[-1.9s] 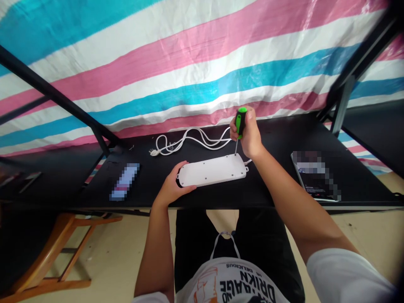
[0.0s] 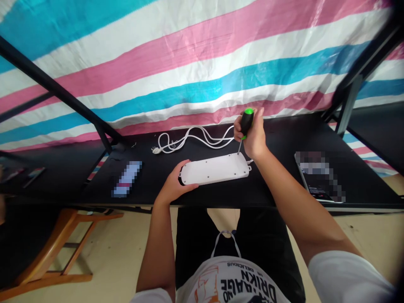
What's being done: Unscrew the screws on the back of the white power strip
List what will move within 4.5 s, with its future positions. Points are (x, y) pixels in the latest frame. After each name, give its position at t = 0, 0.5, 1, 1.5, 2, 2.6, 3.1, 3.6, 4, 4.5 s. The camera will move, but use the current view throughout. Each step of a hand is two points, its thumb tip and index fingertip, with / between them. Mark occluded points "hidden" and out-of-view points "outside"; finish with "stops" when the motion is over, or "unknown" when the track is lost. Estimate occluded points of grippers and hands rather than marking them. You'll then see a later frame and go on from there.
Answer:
left hand: (197, 184)/(189, 161) (197, 185)/(189, 162) (158, 172)/(146, 162) (134, 186)/(109, 177) (143, 181)/(115, 169) (199, 189)/(190, 159) stops
right hand: (265, 103)/(241, 120) (266, 102)/(243, 118) (256, 106)/(245, 122) (255, 107)/(246, 122) (254, 107)/(246, 120) (257, 103)/(240, 118) (259, 104)/(240, 117) (273, 99)/(254, 109) (289, 150)/(296, 142) (289, 145)/(285, 142)

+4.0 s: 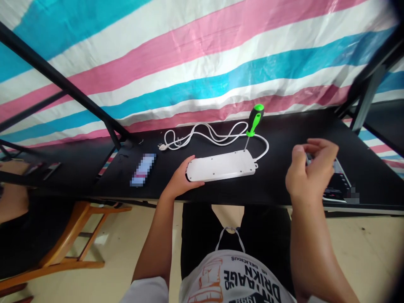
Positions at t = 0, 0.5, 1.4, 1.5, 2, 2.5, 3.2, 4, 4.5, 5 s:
green and black screwdriver: (253, 127) (253, 127) (245, 125) (247, 126) (253, 127) (249, 131) (242, 123) (240, 125) (246, 121) (247, 125)
right hand: (299, 147)/(307, 138) (299, 142)/(294, 138) (253, 108)/(240, 100) (256, 109)/(242, 102) (252, 112)/(252, 117) (297, 154)/(308, 146) (236, 115)/(239, 102) (238, 119)/(238, 109) (251, 114)/(243, 103) (260, 111)/(246, 102)

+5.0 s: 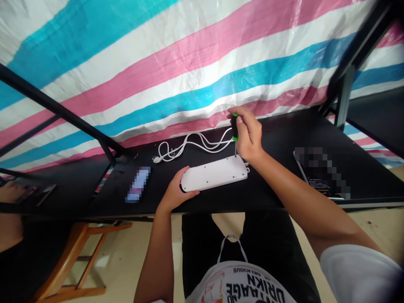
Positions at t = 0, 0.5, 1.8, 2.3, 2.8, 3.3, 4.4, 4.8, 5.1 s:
right hand: (241, 120)/(226, 113) (245, 115)/(233, 108) (237, 118)/(230, 117) (239, 117)/(232, 116) (237, 120)/(231, 114) (232, 122)/(230, 118) (234, 113)/(234, 119) (240, 112)/(234, 117) (237, 111)/(226, 120)

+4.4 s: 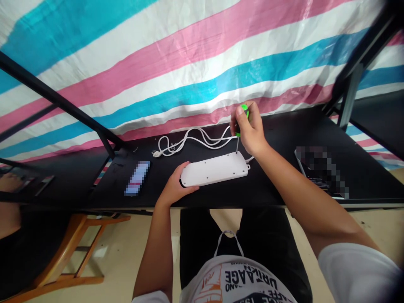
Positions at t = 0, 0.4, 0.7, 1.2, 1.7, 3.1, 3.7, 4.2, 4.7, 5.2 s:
green and black screwdriver: (240, 128) (240, 127) (236, 127) (236, 127) (237, 127) (241, 127) (245, 124) (231, 132) stops
right hand: (239, 108)/(238, 114) (244, 107)/(237, 112) (241, 106)/(229, 115) (243, 106)/(230, 117) (245, 106)/(229, 116) (242, 109)/(233, 115) (256, 100)/(241, 110) (232, 119)/(229, 121) (230, 121)/(225, 118) (232, 114)/(225, 122)

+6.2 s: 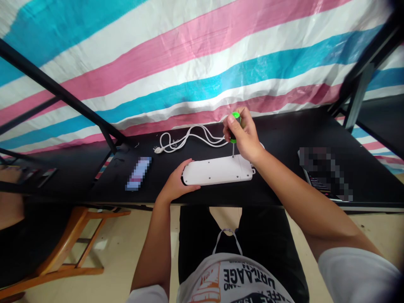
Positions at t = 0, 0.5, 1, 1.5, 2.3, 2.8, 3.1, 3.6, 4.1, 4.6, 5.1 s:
right hand: (230, 114)/(235, 121) (230, 115)/(232, 119) (233, 113)/(230, 120) (251, 105)/(228, 119) (228, 124)/(228, 109) (221, 130)/(222, 115) (234, 126)/(222, 111) (232, 127)/(223, 116) (232, 127)/(223, 115) (238, 126)/(221, 113) (232, 117)/(228, 107)

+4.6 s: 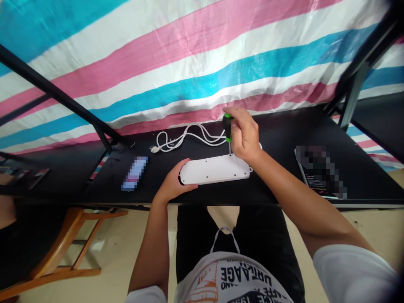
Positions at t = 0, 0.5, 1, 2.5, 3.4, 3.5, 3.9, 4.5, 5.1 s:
green and black screwdriver: (228, 133) (231, 127) (235, 129) (231, 127) (230, 129) (232, 129) (236, 128) (232, 128) (225, 129)
right hand: (235, 125)/(218, 111) (229, 115)/(225, 106) (245, 100)/(236, 106) (234, 106)/(226, 112) (240, 102)/(220, 118) (240, 103)/(223, 118) (244, 97)/(223, 117) (237, 104)/(225, 117) (229, 109)/(222, 118)

